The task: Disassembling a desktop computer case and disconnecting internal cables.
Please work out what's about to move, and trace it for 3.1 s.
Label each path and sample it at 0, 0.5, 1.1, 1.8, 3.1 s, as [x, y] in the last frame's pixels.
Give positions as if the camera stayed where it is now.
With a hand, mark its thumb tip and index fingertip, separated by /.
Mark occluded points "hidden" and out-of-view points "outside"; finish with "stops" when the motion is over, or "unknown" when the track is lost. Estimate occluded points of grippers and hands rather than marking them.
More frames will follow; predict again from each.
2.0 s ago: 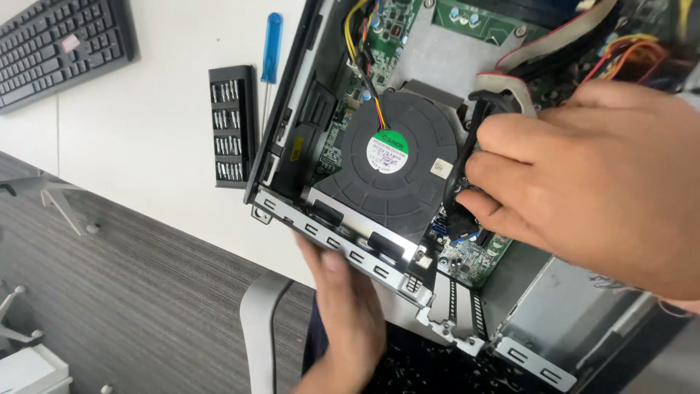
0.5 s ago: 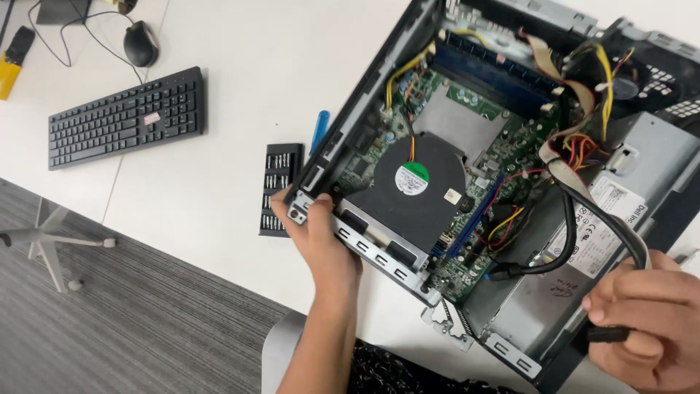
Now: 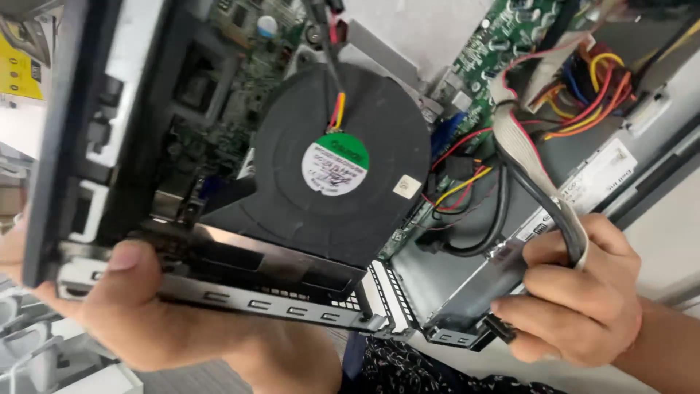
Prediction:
open black desktop computer case: [350, 142] [379, 145] [439, 158] [395, 129] hidden
grey ribbon cable bundle with black connector: [536, 181] [535, 163] [517, 144] [499, 140] hidden
left hand: [143, 274]/[116, 256] [132, 320]/[61, 303] [121, 360]/[37, 311] [133, 322]/[54, 284] unknown
right hand: [507, 347]/[505, 297] [436, 279]/[440, 262] [427, 286]/[436, 254] [454, 270]/[454, 264] [493, 276]/[439, 249]

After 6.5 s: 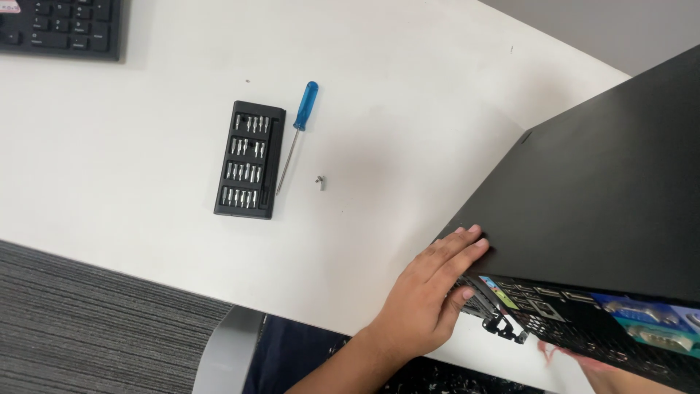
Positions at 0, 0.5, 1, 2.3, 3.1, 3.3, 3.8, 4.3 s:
open black desktop computer case: [591, 219] [576, 229] [585, 229] outside outside outside outside outside
grey ribbon cable bundle with black connector: hidden hidden hidden hidden [547, 207] [535, 209] [523, 192] [544, 204]
left hand: [468, 289]/[482, 242] [478, 290]/[494, 245] [474, 286]/[488, 242] [448, 248]/[429, 144] [412, 230]/[382, 188] [479, 247]/[470, 215] [451, 210]/[443, 198] [467, 201]/[463, 185]

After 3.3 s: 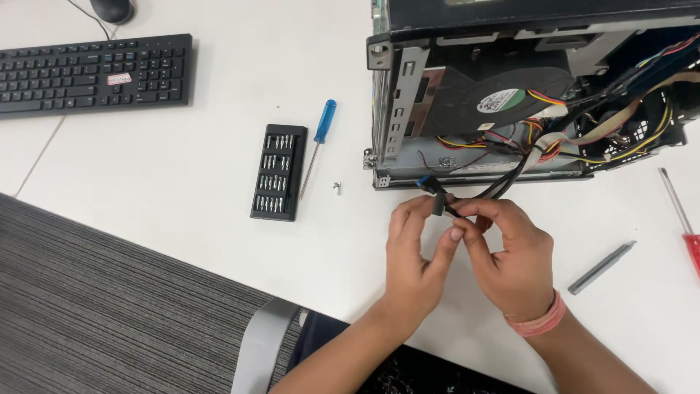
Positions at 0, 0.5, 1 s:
open black desktop computer case: [530, 93] [530, 93] [592, 60]
left hand: [457, 228]/[445, 199] [428, 198]/[427, 192] [431, 182]/[437, 174]
right hand: [460, 220]/[467, 206] [693, 137]/outside [678, 110]/[692, 62]

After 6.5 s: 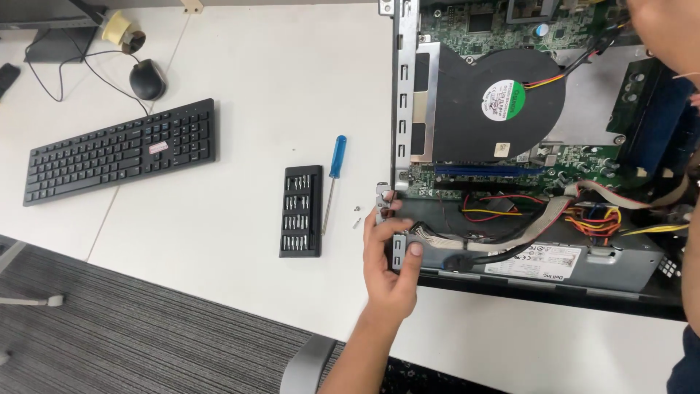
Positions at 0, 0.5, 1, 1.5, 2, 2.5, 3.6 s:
open black desktop computer case: [541, 148] [539, 147] [532, 143] [512, 157] [488, 155] [527, 159] [532, 173]
grey ribbon cable bundle with black connector: [509, 241] [509, 227] [489, 232] stops
left hand: [416, 244]/[412, 227] [417, 257]/[416, 226] [412, 250]/[369, 221] [379, 268]/[363, 241] [307, 285]/[266, 264] [324, 308]/[275, 290] [369, 364]/[316, 340]

